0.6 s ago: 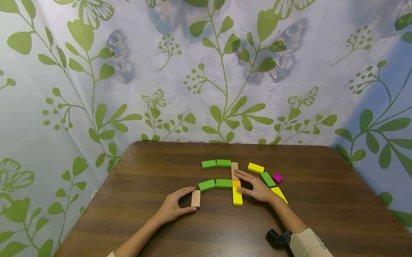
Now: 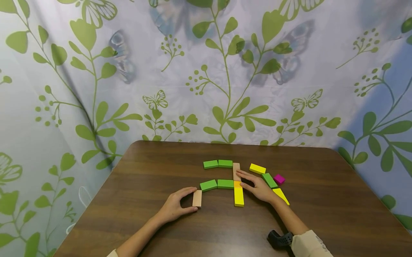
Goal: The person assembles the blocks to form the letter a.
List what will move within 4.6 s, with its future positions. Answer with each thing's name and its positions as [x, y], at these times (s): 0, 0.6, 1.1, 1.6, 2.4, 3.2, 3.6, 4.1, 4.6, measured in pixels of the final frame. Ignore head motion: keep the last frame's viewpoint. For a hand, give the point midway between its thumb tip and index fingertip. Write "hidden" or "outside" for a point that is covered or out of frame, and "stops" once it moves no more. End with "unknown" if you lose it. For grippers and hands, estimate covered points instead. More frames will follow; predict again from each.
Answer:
yellow rectangular block: [257, 168] [257, 168] [257, 168] [257, 168] [257, 168] [258, 168] [249, 171] [219, 206] [213, 217]

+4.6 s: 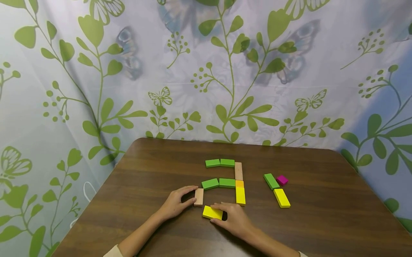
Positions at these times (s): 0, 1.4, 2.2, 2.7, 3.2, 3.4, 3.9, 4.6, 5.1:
right hand: [213, 214] [215, 220] [215, 220] [215, 219] [215, 219] [215, 219] [215, 219] [216, 220] [225, 205]

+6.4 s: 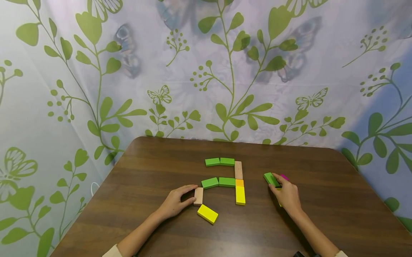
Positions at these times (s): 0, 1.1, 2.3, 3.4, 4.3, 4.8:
green rectangular block: [272, 180] [235, 204] [228, 219] stops
small magenta block: [285, 177] [285, 177] [285, 177] [285, 177] [282, 178] [269, 181]
right hand: [275, 180] [240, 207] [232, 220] [274, 177] [287, 179] [274, 184]

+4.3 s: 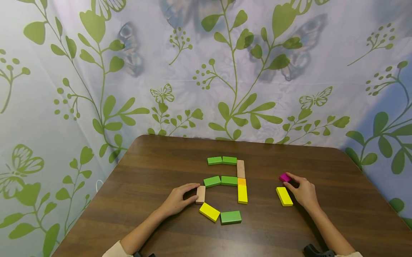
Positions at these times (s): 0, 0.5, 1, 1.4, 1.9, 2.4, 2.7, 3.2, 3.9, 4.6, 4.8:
small magenta block: [285, 178] [272, 180] [249, 204] [246, 210] [247, 210] [246, 210] [244, 209] stops
right hand: [290, 178] [276, 183] [253, 206] [249, 211] stops

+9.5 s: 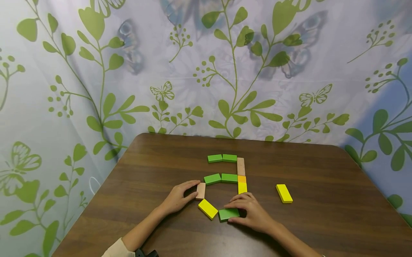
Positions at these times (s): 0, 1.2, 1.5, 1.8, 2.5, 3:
yellow rectangular block: [284, 193] [284, 193] [284, 193] [284, 193] [283, 194] [262, 207]
right hand: [229, 215] [240, 200] [262, 189] [285, 188] [285, 194] [265, 208]

